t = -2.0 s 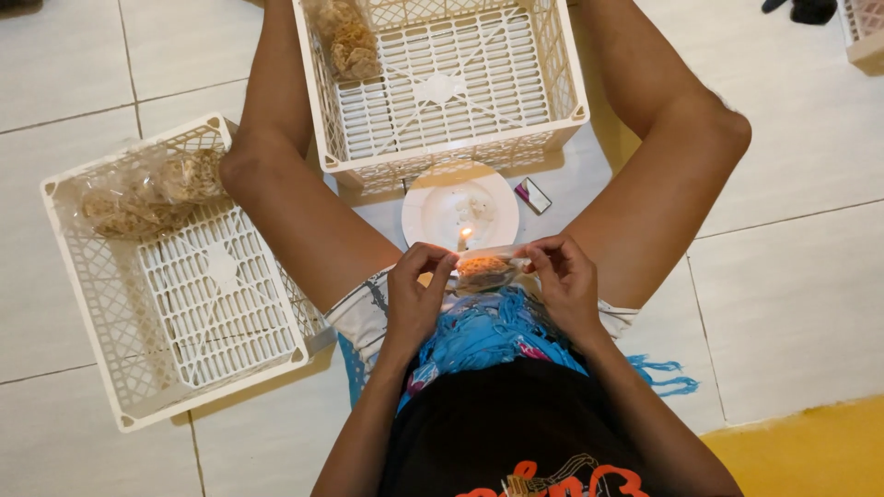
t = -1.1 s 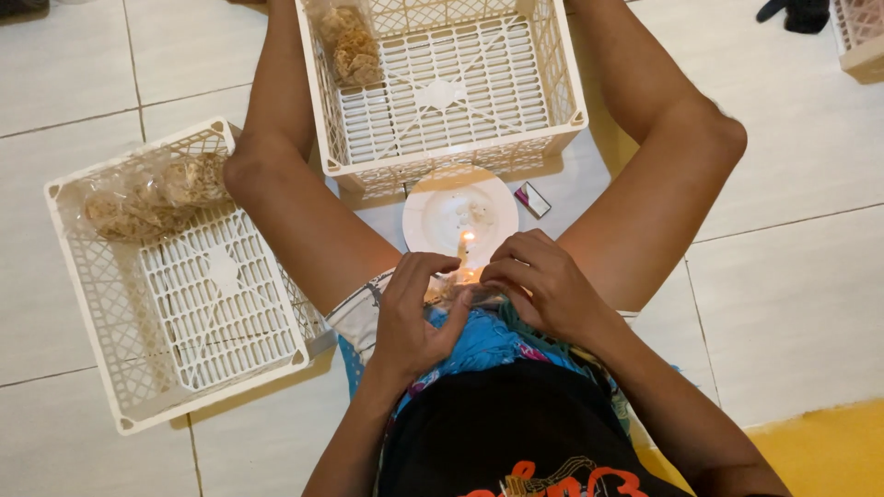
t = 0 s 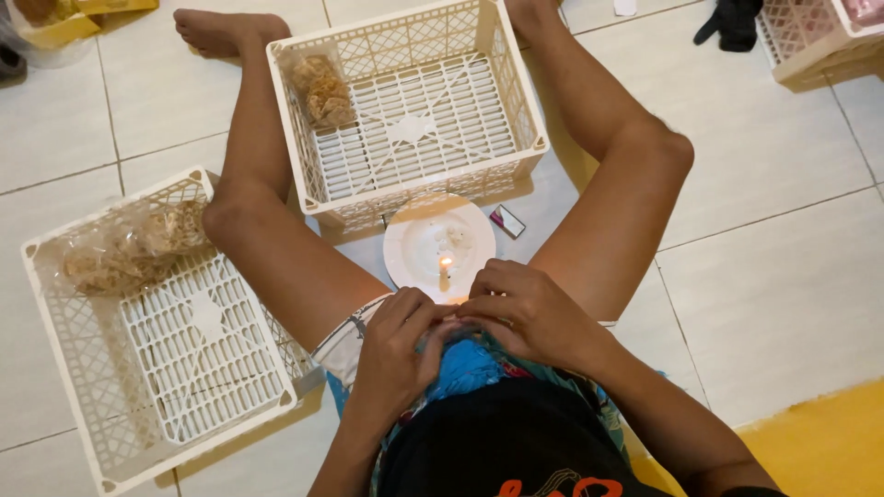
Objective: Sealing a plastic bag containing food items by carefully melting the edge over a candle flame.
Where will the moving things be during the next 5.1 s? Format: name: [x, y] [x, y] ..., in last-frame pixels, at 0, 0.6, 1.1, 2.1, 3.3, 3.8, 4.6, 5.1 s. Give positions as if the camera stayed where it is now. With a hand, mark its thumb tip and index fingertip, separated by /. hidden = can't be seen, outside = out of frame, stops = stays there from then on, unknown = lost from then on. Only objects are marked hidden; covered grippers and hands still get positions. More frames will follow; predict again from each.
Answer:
small clear plastic bag of snacks: [460, 326] [461, 327] [459, 317] [458, 312] [455, 298] [450, 298] [453, 305] [461, 300]
left hand: [451, 326]/[452, 317] [441, 332]/[446, 329] [450, 313]/[448, 321] [459, 309]/[459, 313] [436, 300]/[434, 307] [430, 300]/[428, 307] [428, 308]/[427, 314] [442, 296]/[434, 305]
right hand: [474, 323]/[466, 317] [467, 333]/[463, 313] [477, 306]/[471, 301] [473, 306]/[471, 309] [453, 266]/[453, 266] [448, 266]/[449, 262] [451, 277]/[452, 274] [470, 275]/[469, 274]

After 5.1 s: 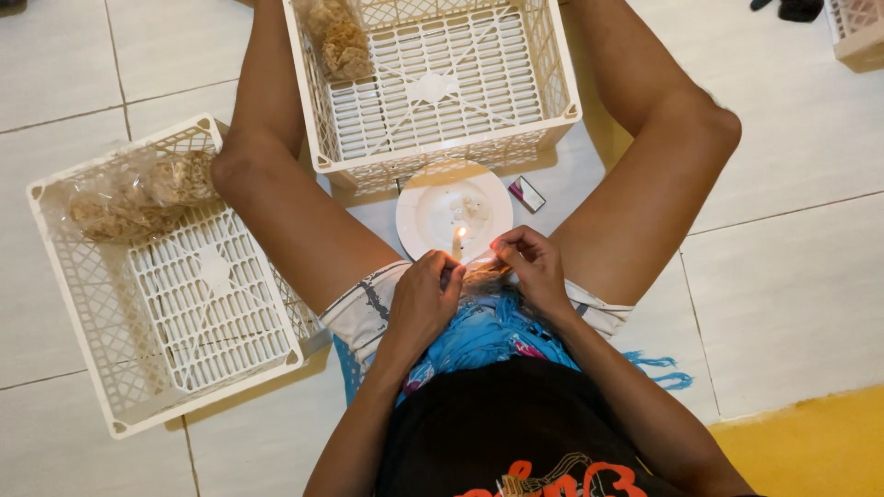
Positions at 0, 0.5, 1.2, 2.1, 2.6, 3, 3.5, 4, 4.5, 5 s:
small clear plastic bag of snacks: [483, 272] [483, 269] [464, 268] [445, 260] [437, 253] [441, 252] [450, 254] [465, 254] [477, 255] [487, 270]
left hand: [464, 267]/[455, 276] [461, 267]/[453, 275] [443, 261]/[440, 261] [423, 250]/[422, 245] [411, 246]/[409, 241] [417, 243]/[413, 237] [424, 242]/[422, 236] [437, 238]/[437, 235] [447, 240]/[443, 236] [463, 256]/[459, 254]
right hand: [494, 247]/[493, 245] [499, 239]/[496, 225] [477, 257]/[482, 245] [479, 245]/[478, 241] [468, 241]/[469, 240] [475, 236]/[477, 234] [485, 234]/[487, 233] [500, 235]/[502, 234] [519, 246]/[516, 241] [533, 270]/[531, 266]

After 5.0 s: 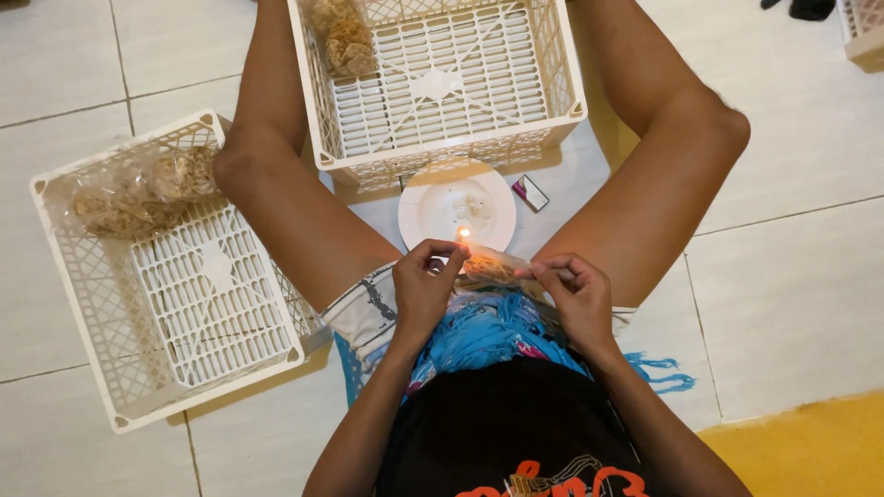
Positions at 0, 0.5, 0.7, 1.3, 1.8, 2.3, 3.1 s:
small clear plastic bag of snacks: [490, 268] [489, 278] [485, 288] [483, 291] [485, 295] [485, 291] [493, 285]
left hand: [466, 253]/[462, 252] [478, 279]/[480, 276] [480, 281]/[483, 279] [485, 291]/[485, 289] [486, 291]/[486, 289] [505, 301]/[482, 258] [513, 300]/[501, 272]
right hand: [537, 268]/[535, 264] [503, 286]/[503, 259] [502, 281]/[497, 282] [494, 285]/[485, 270] [497, 283]/[494, 281] [509, 290]/[506, 290] [515, 293]/[514, 296]

